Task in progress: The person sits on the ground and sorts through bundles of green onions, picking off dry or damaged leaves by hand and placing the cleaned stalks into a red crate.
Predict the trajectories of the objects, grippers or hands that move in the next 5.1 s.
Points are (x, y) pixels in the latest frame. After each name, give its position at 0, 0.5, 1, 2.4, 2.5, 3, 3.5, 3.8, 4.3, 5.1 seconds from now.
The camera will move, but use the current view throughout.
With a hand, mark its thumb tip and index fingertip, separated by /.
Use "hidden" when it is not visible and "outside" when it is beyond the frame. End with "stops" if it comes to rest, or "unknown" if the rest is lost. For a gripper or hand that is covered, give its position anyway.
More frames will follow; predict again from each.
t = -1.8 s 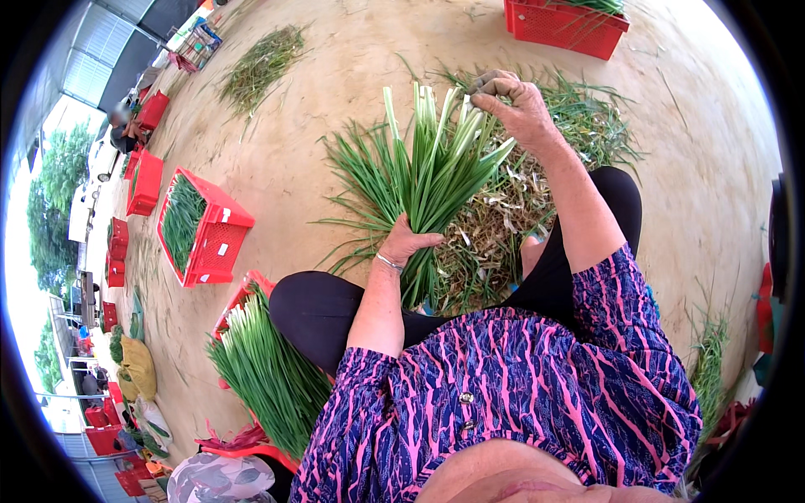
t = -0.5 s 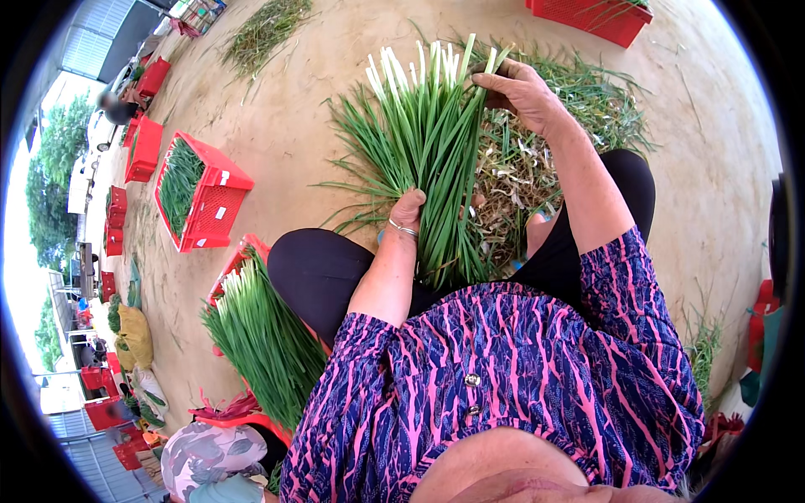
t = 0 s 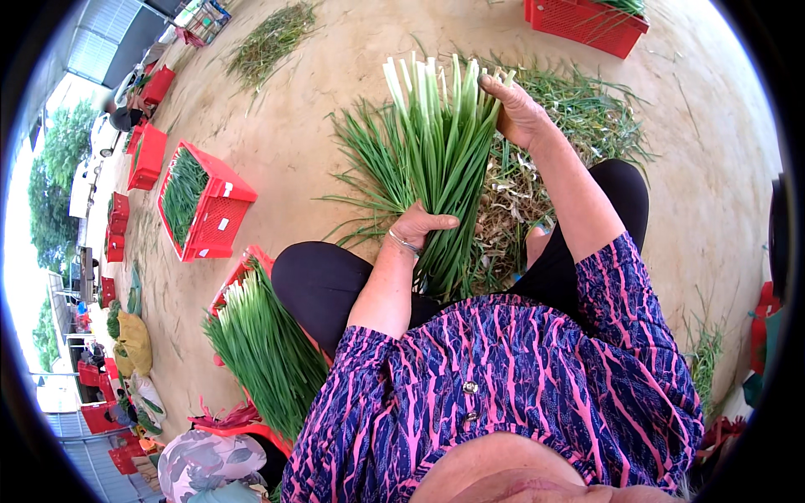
bunch of green onions: (443, 163) (465, 185) (467, 193) (527, 102) (516, 102) (510, 97) (516, 103) (527, 92) (505, 93) (523, 78)
left hand: (456, 218)/(470, 188) (448, 199)/(458, 196) (448, 208)/(459, 202) (474, 210)/(475, 216) (476, 176)/(488, 180) (498, 127)/(492, 127) (453, 151)/(450, 150) (428, 259)/(435, 252) (532, 110)/(520, 111) (464, 226)/(472, 213)
right hand: (479, 77)/(470, 76) (474, 96)/(465, 94) (466, 115)/(460, 111) (635, 66)/(622, 64) (630, 65)/(617, 63) (605, 60)/(591, 59) (621, 69)/(609, 67) (635, 78)/(621, 73) (593, 67)/(581, 65) (637, 84)/(621, 78)

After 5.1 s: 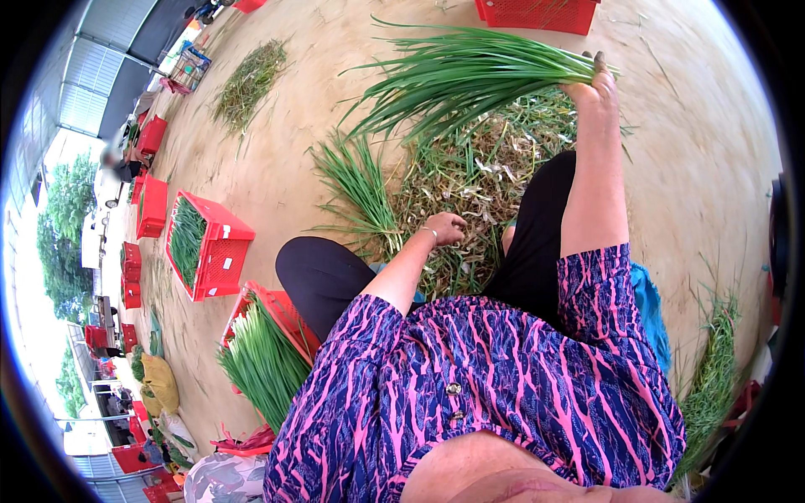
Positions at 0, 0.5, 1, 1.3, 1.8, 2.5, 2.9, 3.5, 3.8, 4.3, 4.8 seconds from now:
bunch of green onions: (484, 73) (468, 79) (477, 83) (476, 79) (484, 84) (460, 109) (458, 109) (463, 116) (464, 116) (462, 122) (472, 124)
left hand: (455, 233)/(462, 219) (443, 165)/(434, 146) (441, 149)/(445, 152) (439, 193)/(445, 179) (381, 171)/(390, 164) (371, 168)/(362, 161) (370, 171)/(358, 165) (383, 178)/(381, 173) (387, 178)/(384, 168) (385, 178)/(390, 171) (329, 196)/(325, 183)
right hand: (602, 52)/(584, 49) (593, 47)/(575, 44) (588, 45)/(573, 45) (594, 39)/(584, 39) (611, 36)/(599, 32) (587, 27)/(578, 26) (581, 26)/(574, 27) (577, 26)/(571, 29) (574, 26)/(566, 28) (565, 26)/(553, 29) (568, 25)/(560, 27)

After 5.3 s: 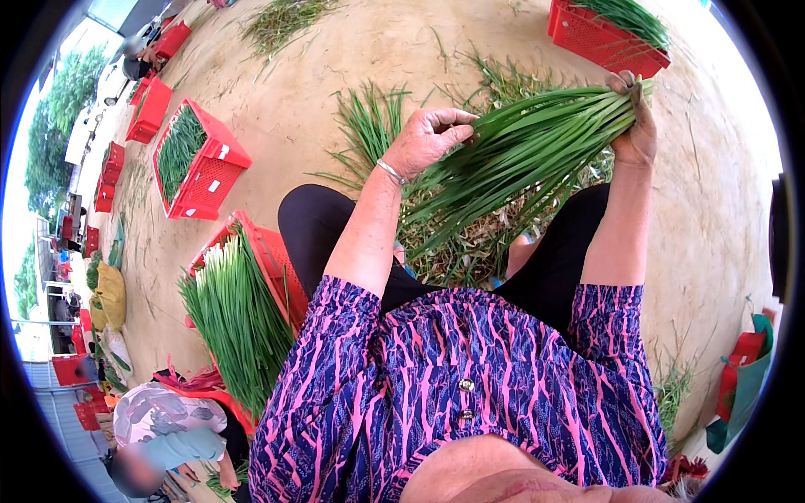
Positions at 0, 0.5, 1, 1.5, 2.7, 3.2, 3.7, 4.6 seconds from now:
bunch of green onions: (531, 145) (534, 153) (535, 156) (548, 150) (404, 170) (357, 244) (354, 265) (357, 266)
left hand: (469, 128)/(477, 123) (471, 133)/(482, 130) (452, 103)/(458, 99) (435, 182)/(448, 186) (371, 286)/(384, 271) (328, 367)/(339, 346) (335, 368)/(346, 343) (338, 371)/(347, 341)
right hand: (640, 89)/(624, 78) (624, 93)/(605, 80) (602, 96)/(590, 86) (606, 92)/(602, 81) (415, 252)/(380, 202) (546, 84)/(545, 83) (406, 182)/(400, 186) (385, 247)/(389, 232)

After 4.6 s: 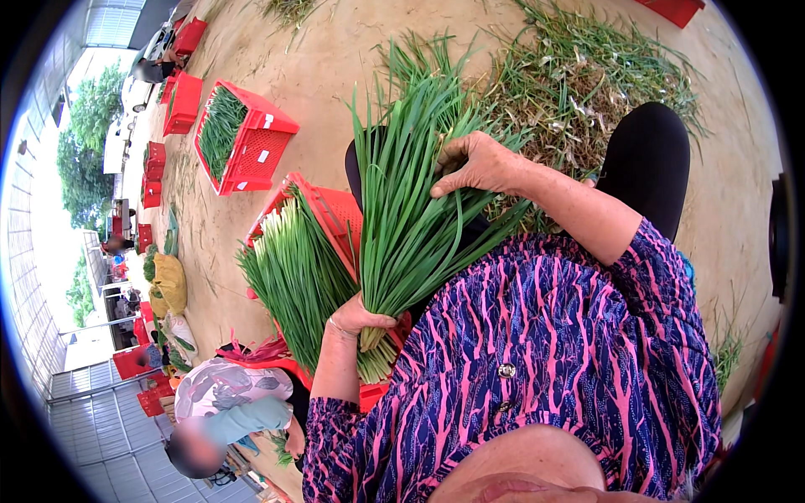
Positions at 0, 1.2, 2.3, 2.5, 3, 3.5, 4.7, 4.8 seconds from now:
bunch of green onions: (410, 216) (418, 201) (422, 209) stops
left hand: (395, 324)/(404, 293) (408, 314)/(415, 282) (405, 316)/(414, 284) (405, 317)/(414, 285) (406, 318)/(416, 285) (405, 318)/(415, 288) (401, 320)/(414, 282) (399, 322)/(413, 279)
right hand: (436, 195)/(439, 179) (553, 40)/(547, 26) (466, 148)/(462, 127) (463, 143)/(461, 134) (455, 148)/(453, 132) (452, 145)/(454, 137) (448, 144)/(446, 134) (446, 145)/(444, 136)

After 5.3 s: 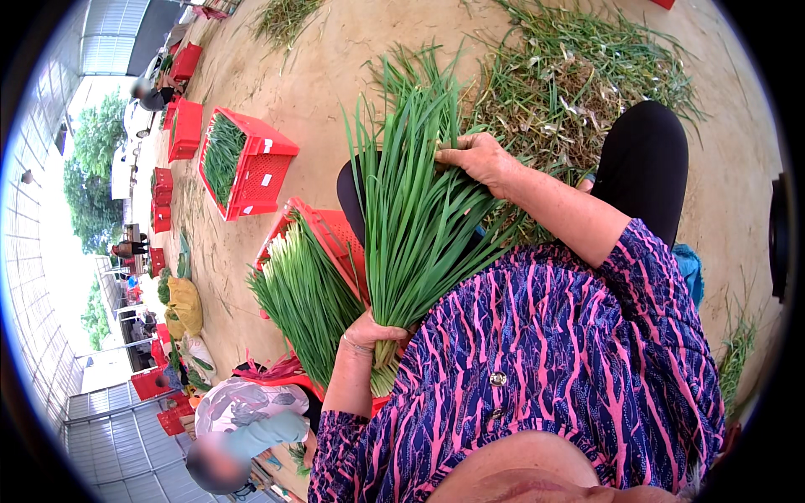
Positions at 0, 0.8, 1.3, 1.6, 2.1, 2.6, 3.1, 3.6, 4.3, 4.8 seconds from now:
right hand: (435, 157)/(435, 158) (442, 155)/(440, 151) (448, 155)/(447, 145) (459, 131)/(465, 122) (451, 135)/(460, 110) (442, 156)/(448, 153) (563, 46)/(563, 32) (460, 139)/(460, 127) (453, 142)/(454, 140) (456, 141)/(455, 137)

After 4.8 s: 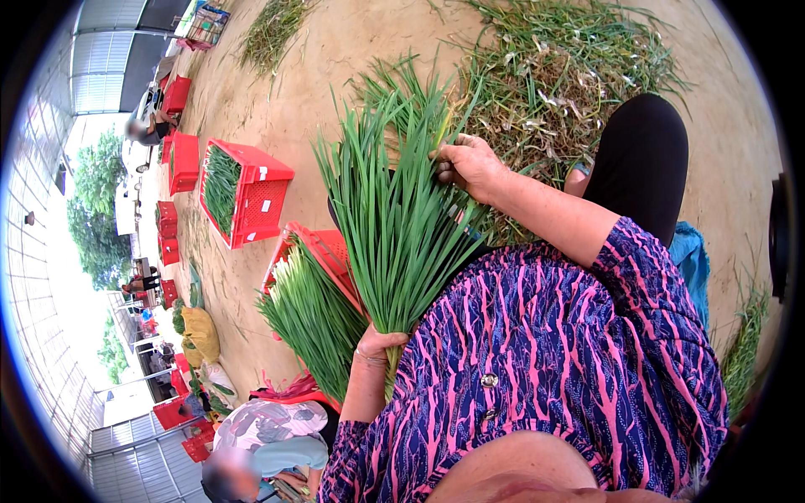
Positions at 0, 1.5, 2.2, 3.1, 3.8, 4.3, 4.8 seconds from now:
right hand: (434, 152)/(433, 148) (409, 165)/(414, 159) (421, 170)/(416, 159) (459, 78)/(463, 89) (443, 132)/(429, 125) (437, 119)/(442, 127) (449, 80)/(448, 86)

